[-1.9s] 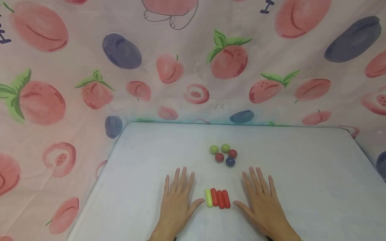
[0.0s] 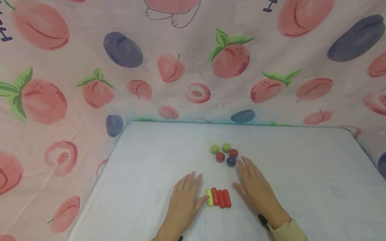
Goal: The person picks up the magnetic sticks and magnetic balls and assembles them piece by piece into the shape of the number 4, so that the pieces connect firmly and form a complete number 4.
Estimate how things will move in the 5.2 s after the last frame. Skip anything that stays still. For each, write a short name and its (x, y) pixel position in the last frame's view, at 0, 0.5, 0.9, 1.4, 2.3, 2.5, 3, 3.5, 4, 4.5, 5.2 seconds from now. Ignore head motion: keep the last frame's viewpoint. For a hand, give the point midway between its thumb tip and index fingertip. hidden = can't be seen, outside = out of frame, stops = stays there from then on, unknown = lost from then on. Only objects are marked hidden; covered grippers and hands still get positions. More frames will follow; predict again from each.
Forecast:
yellow-green magnetic stick: (210, 197) (210, 197) (210, 197) (210, 197) (210, 196) (209, 196) (209, 195) (208, 196) (207, 195) (205, 193) (205, 188)
left hand: (206, 186) (208, 188) (210, 189) (210, 192) (213, 197) (213, 197) (212, 196) (211, 196) (209, 194) (208, 192) (206, 188)
right hand: (236, 173) (235, 168) (234, 167) (232, 165) (231, 163) stops

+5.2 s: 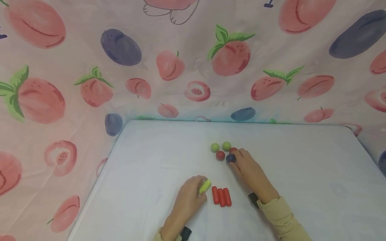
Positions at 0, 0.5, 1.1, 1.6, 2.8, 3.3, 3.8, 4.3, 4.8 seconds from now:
yellow-green magnetic stick: (205, 187) (206, 181) (208, 176) (209, 174) (214, 174) stops
dark blue magnetic ball: (230, 159) (230, 159) (230, 162) (229, 164) (226, 168) (225, 169) (227, 170) stops
left hand: (206, 187) (207, 182) (209, 176) (210, 174) (214, 175) (214, 175) (214, 175) (214, 175) (212, 172)
right hand: (233, 160) (232, 161) (231, 164) (230, 166) (227, 171) (226, 172) (226, 173) stops

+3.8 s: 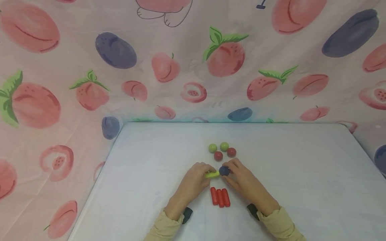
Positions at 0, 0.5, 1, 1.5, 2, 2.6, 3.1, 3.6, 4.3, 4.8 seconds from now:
left hand: (212, 176) (212, 176) (210, 173) (208, 166) (208, 157) (209, 150) (211, 146) (214, 146) (215, 148) (213, 150)

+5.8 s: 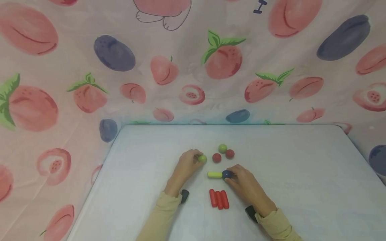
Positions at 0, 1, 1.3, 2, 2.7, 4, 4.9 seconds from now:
green magnetic ball: (203, 159) (201, 166) (200, 168) (200, 172) stops
left hand: (204, 158) (202, 165) (202, 167) (202, 171) stops
right hand: (227, 176) (226, 176) (226, 176) (226, 176) (224, 175) (225, 175) (225, 184)

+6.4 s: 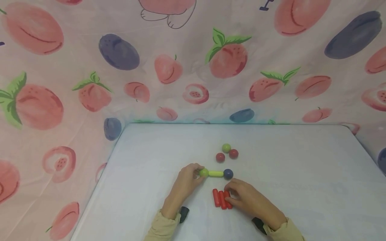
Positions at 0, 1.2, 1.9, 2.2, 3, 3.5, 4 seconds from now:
red magnetic stick: (228, 199) (231, 197) (229, 195) (228, 191) (221, 176) (218, 171) (214, 166)
right hand: (226, 197) (228, 194) (227, 194) (226, 189) (220, 175) (217, 170) (213, 165)

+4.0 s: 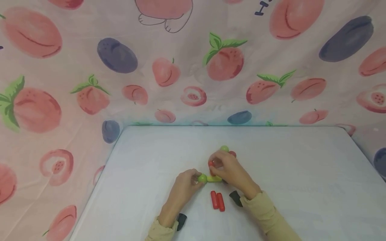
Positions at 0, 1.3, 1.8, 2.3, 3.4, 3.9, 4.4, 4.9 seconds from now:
red magnetic stick: (212, 168) (203, 165) stops
right hand: (211, 167) (203, 161) (202, 162) (202, 162) (202, 162) (203, 161) (206, 164) (209, 170)

